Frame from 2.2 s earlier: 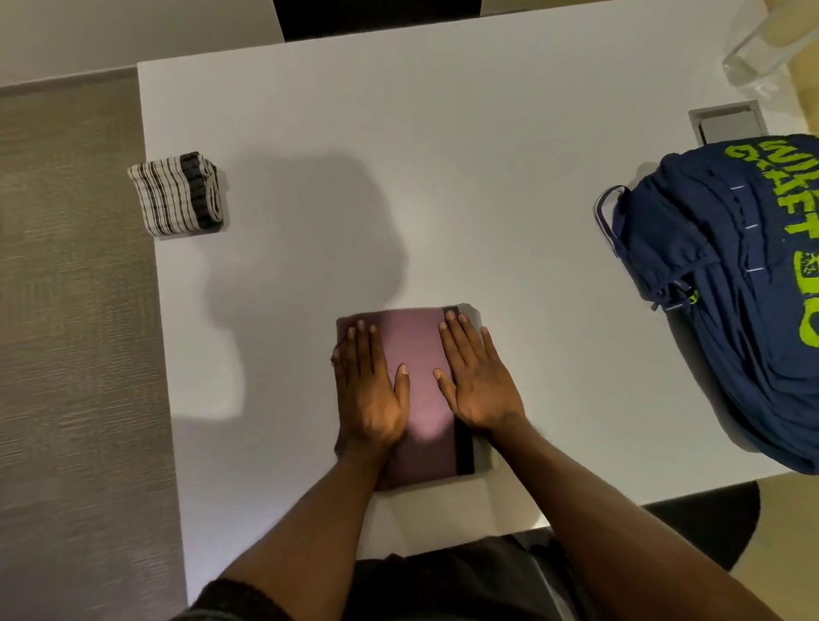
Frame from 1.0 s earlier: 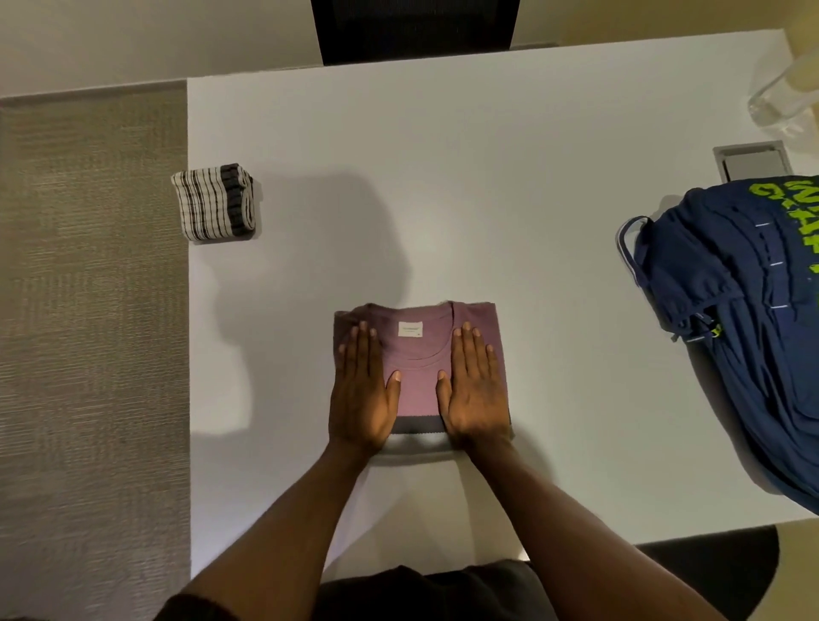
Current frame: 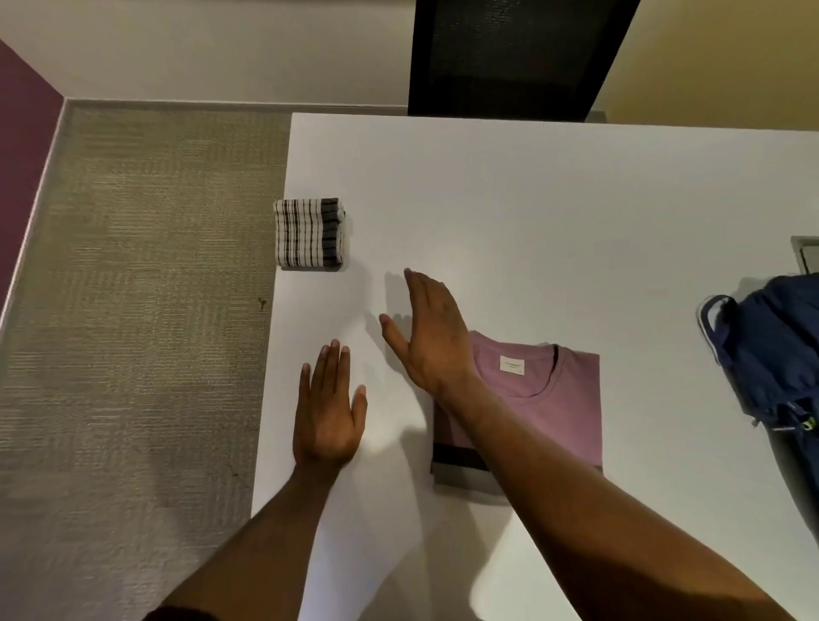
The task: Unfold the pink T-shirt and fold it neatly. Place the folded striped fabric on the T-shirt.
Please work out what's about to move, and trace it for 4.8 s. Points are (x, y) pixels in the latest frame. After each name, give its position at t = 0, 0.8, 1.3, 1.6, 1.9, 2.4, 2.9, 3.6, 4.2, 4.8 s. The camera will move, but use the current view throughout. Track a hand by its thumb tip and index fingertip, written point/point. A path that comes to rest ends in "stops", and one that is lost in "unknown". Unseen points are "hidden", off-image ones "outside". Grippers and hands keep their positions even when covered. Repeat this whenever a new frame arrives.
pink T-shirt with grey stripes: (531, 412) (531, 412) (531, 412) (531, 412) (531, 412) (531, 412) (531, 412) (531, 412) (529, 428) (443, 356)
folded black-and-white striped fabric: (308, 234) (310, 233) (329, 248) (361, 292) (403, 348) (479, 433) (516, 416) (512, 403) (512, 405) (434, 343)
left hand: (358, 387)/(340, 351) (360, 387)/(341, 353) (356, 387)/(339, 351) (355, 383)/(342, 351) (344, 363)/(353, 347) (464, 424)/(468, 409) (502, 402)/(491, 390) (522, 440)/(521, 387) (567, 458)/(528, 404) (480, 398)/(444, 336)
right hand: (381, 309)/(408, 270) (313, 239)/(350, 229) (329, 255)/(338, 252) (370, 300)/(369, 285) (419, 332)/(403, 338) (503, 422)/(490, 418) (544, 405)/(555, 403) (521, 446)/(534, 395) (576, 441)/(585, 412) (554, 423)/(559, 396)

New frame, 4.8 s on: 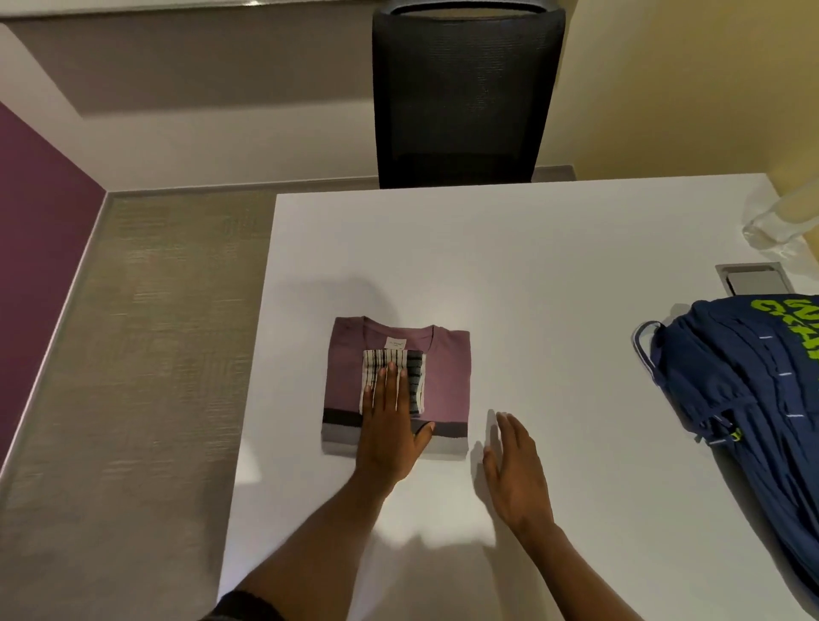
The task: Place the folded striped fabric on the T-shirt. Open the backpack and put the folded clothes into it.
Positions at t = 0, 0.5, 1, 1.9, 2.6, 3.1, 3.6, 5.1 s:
pink T-shirt with grey stripes: (398, 388) (323, 330) (312, 316) stops
folded black-and-white striped fabric: (393, 378) (317, 321) (308, 305) stops
blue backpack with green lettering: (758, 403) (758, 403) (758, 403) (758, 403) (758, 403) (726, 419) (712, 434) (509, 385)
left hand: (430, 424)/(396, 370) (354, 353)/(323, 312) (339, 339)/(313, 305) (359, 481)/(334, 438) (599, 497)/(573, 448) (796, 467)/(742, 448) (807, 456)/(750, 448) (526, 416)/(499, 399)
right hand: (483, 440)/(499, 419) (443, 481)/(454, 437) (441, 482)/(453, 440) (480, 544)/(479, 491) (742, 502)/(770, 469) outside outside (641, 387)/(667, 366)

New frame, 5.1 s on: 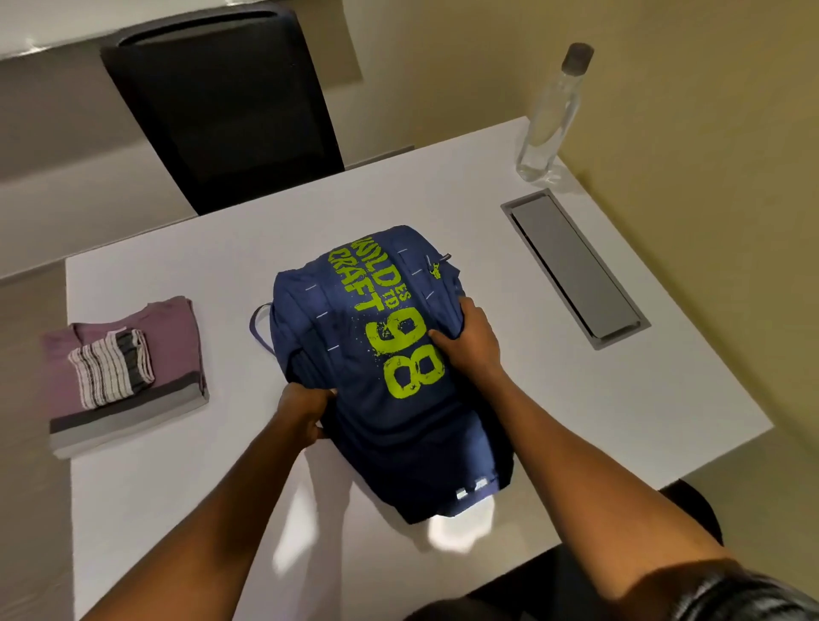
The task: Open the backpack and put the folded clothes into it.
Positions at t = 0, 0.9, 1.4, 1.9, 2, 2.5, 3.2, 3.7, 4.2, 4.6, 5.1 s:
blue backpack with green lettering: (390, 365) (385, 376) (385, 378) (389, 380) (388, 380) (385, 371) (379, 383) (380, 385) (370, 380) stops
left hand: (340, 395)/(321, 388) (435, 307)/(448, 282) (443, 299)/(451, 288) (443, 288)/(446, 284) (439, 287)/(441, 286) (466, 346)/(482, 349) (469, 354)/(464, 363) (459, 339)/(474, 341) (347, 468)/(352, 461) (340, 461)/(341, 461) (279, 402)/(280, 395)
right hand: (429, 333)/(450, 307) (457, 305)/(450, 293) (463, 297)/(469, 311) (502, 362)/(494, 356) (514, 384)/(501, 374) (494, 405)/(497, 413) (456, 443)/(454, 444) (349, 466)/(355, 475) (351, 459)/(365, 477) (368, 451)/(373, 443) (386, 430)/(375, 428)

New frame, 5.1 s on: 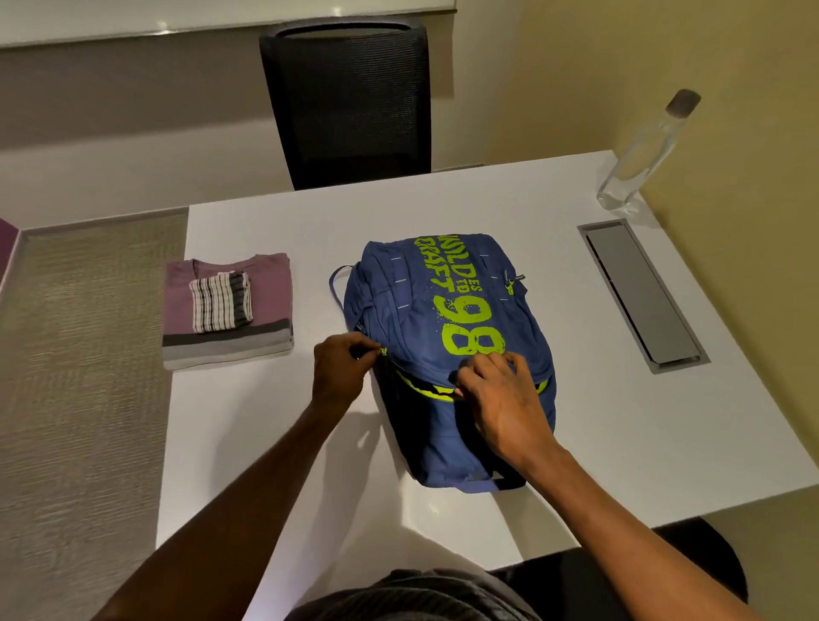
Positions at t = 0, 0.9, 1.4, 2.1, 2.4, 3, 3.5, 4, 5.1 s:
left hand: (375, 352)/(377, 346) (402, 328)/(424, 304) (388, 335)/(402, 300) (370, 257)/(368, 261) (393, 259)/(397, 221) (402, 254)/(393, 242) (340, 300)/(331, 275) (232, 331)/(217, 309) (210, 311)/(173, 319)
right hand: (471, 391)/(463, 387) (457, 367)/(465, 342) (551, 315)/(560, 285) (503, 239)/(515, 236) (485, 238)/(483, 216) (472, 241)/(478, 223) (420, 269)/(435, 250) (291, 293)/(314, 280) (224, 297)/(282, 293)

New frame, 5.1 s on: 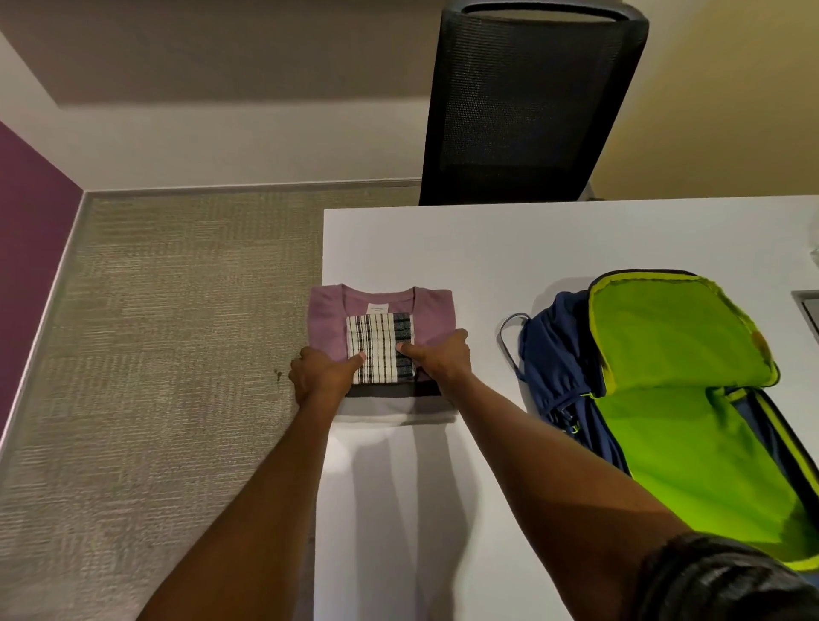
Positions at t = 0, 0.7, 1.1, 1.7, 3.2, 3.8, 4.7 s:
pink T-shirt with grey stripes: (383, 355) (435, 436) (473, 476) (772, 404) (729, 482) (715, 470) (717, 477)
folded black-and-white striped fabric: (380, 348) (433, 432) (466, 470) (763, 407) (726, 469) (707, 456) (713, 468)
left hand: (364, 355)/(313, 355) (414, 452)/(398, 439) (466, 489)/(408, 432) (719, 431)/(682, 354) (706, 440)/(663, 409) (695, 455)/(658, 409) (696, 462)/(660, 417)
right hand: (390, 345)/(443, 339) (453, 443)/(468, 423) (500, 467)/(520, 425) (802, 414)/outside (728, 442)/(728, 414) (708, 455)/(717, 419) (749, 460)/(738, 427)

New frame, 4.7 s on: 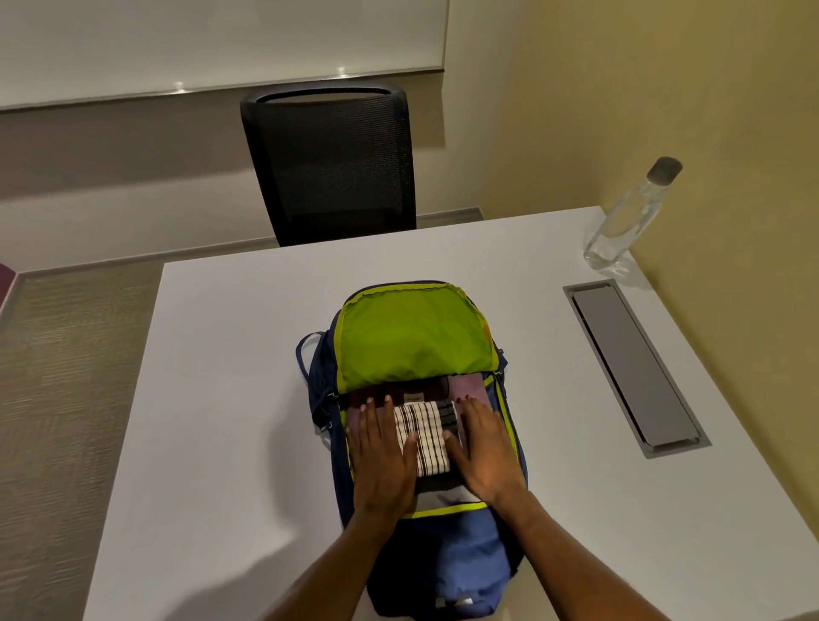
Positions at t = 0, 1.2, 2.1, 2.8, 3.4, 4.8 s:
left hand: (405, 433)/(384, 399) (339, 397)/(350, 390) (320, 417)/(324, 407) (320, 406)/(317, 409) (341, 382)/(325, 397) (357, 480)/(349, 493)
right hand: (448, 425)/(462, 401) (528, 351)/(499, 364) (504, 465)/(514, 446) (330, 408)/(334, 425) (337, 408)/(342, 410) (350, 500)/(352, 506)

